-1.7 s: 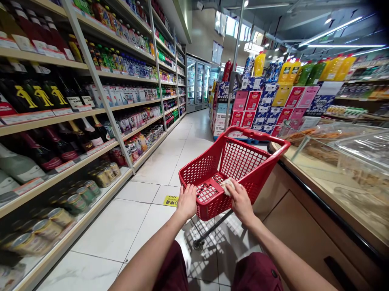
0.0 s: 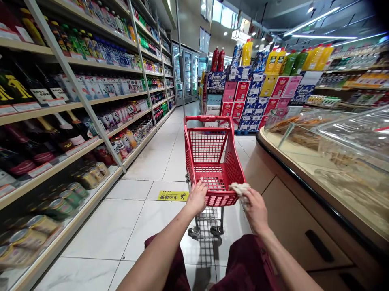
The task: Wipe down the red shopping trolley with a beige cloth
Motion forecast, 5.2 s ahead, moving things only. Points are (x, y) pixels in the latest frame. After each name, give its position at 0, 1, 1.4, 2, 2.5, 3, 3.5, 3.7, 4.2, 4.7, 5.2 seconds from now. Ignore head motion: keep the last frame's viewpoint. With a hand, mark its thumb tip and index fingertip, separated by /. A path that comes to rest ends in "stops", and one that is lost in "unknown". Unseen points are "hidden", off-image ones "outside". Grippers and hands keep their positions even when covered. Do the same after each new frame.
beige cloth: (239, 190) (226, 190) (216, 190) (240, 189) (225, 201) (230, 200) (235, 198) (229, 206) (222, 193) (206, 206) (233, 188)
left hand: (205, 199)/(210, 191) (203, 198)/(208, 191) (200, 199)/(205, 189) (198, 200)/(203, 184) (197, 199)/(202, 185) (199, 205)/(205, 186) (199, 205)/(205, 187) (200, 205)/(206, 187) (198, 205)/(205, 186) (197, 200)/(201, 183) (199, 200)/(204, 187)
right hand: (242, 199)/(234, 191) (211, 195)/(209, 184) (219, 197)/(212, 190) (234, 196)/(227, 188) (228, 210)/(221, 203) (232, 207)/(226, 203) (238, 206)/(231, 202) (235, 207)/(227, 205) (223, 205)/(216, 199) (210, 205)/(202, 203) (235, 198)/(228, 193)

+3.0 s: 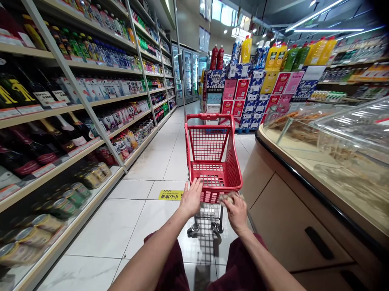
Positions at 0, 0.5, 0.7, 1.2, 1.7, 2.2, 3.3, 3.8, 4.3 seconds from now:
beige cloth: (229, 197) (233, 194) (227, 203) (220, 190) (203, 203) (231, 185) (208, 184) (238, 182) (228, 191)
right hand: (230, 203)/(225, 200) (236, 203)/(229, 198) (233, 204)/(225, 202) (220, 202)/(214, 196) (207, 202)/(200, 199) (232, 195)/(225, 189) (217, 191)/(210, 184) (234, 191)/(228, 181) (232, 190)/(228, 179)

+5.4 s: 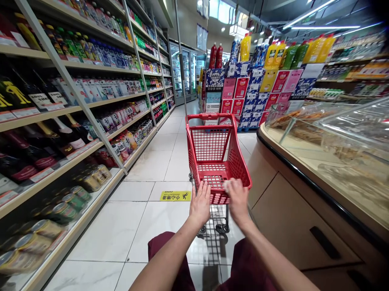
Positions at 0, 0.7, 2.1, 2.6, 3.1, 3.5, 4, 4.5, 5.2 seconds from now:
beige cloth: (227, 186) (227, 183) (227, 185) (239, 182) (224, 183) (229, 183) (237, 182) (240, 183) (251, 189)
left hand: (206, 206)/(209, 186) (206, 203)/(210, 185) (208, 202)/(211, 186) (208, 202)/(212, 185) (208, 202)/(213, 186) (209, 203)/(213, 186) (202, 197)/(209, 182) (208, 182)/(211, 180) (209, 180)/(211, 168)
right hand: (237, 195)/(229, 183) (236, 193)/(229, 181) (236, 195)/(228, 182) (243, 191)/(235, 178) (234, 195)/(224, 184) (234, 195)/(224, 182) (241, 193)/(234, 179) (246, 193)/(239, 180) (258, 202)/(253, 184)

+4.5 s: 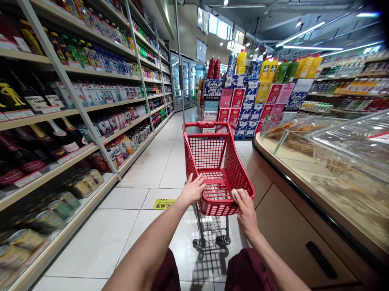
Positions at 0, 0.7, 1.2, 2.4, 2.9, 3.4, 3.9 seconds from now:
red shopping trolley: (215, 175) (208, 179) (199, 178) stops
beige cloth: (236, 194) (247, 200) (226, 187) (239, 183) (187, 178) (169, 174) (221, 180)
left hand: (203, 192)/(206, 190) (204, 190)/(206, 177) (197, 194)/(202, 178) (182, 191)/(185, 175) (165, 190)/(171, 175) (147, 182)/(149, 165) (178, 191)/(183, 174)
right hand: (241, 205)/(234, 191) (253, 214)/(248, 195) (239, 200)/(232, 185) (237, 191)/(230, 178) (195, 188)/(186, 176) (180, 183)/(172, 171) (226, 188)/(217, 177)

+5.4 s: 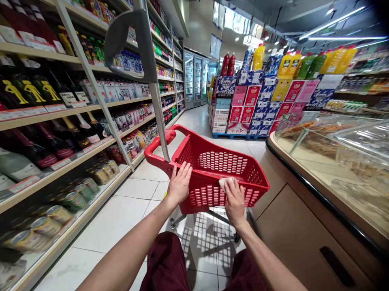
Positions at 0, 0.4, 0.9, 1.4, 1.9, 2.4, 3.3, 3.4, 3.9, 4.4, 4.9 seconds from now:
beige cloth: (226, 183) (211, 181) (189, 199) (183, 172) (200, 174) (226, 174) (240, 205) (249, 191) (261, 188) (241, 178) (251, 183)
left hand: (186, 186)/(191, 169) (180, 186)/(188, 171) (160, 178)/(164, 159) (159, 178)/(164, 159) (159, 178)/(165, 158) (160, 177)/(165, 157) (195, 182)/(203, 169) (196, 182)/(203, 169) (196, 182)/(202, 168) (196, 184)/(201, 169) (198, 185)/(202, 170)
right hand: (230, 202)/(223, 189) (217, 201)/(209, 191) (195, 200)/(184, 194) (188, 190)/(180, 181) (206, 179)/(198, 169) (231, 194)/(223, 183) (246, 208)/(235, 198) (254, 206)/(245, 194) (267, 206)/(260, 191) (251, 192)/(243, 178) (256, 195)/(246, 182)

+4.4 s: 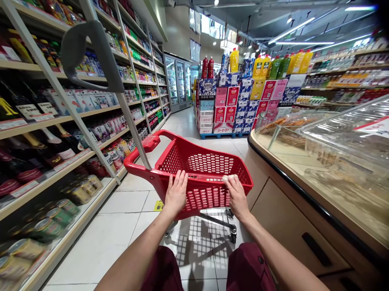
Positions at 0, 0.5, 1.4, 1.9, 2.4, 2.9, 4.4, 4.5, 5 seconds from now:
beige cloth: (227, 179) (237, 183) (234, 180) (229, 178) (241, 181) (224, 180) (243, 181) (224, 182) (231, 181)
left hand: (182, 192)/(187, 175) (185, 192)/(188, 176) (185, 194)/(190, 177) (185, 194)/(189, 178) (186, 195)/(189, 178) (195, 199)/(198, 183) stops

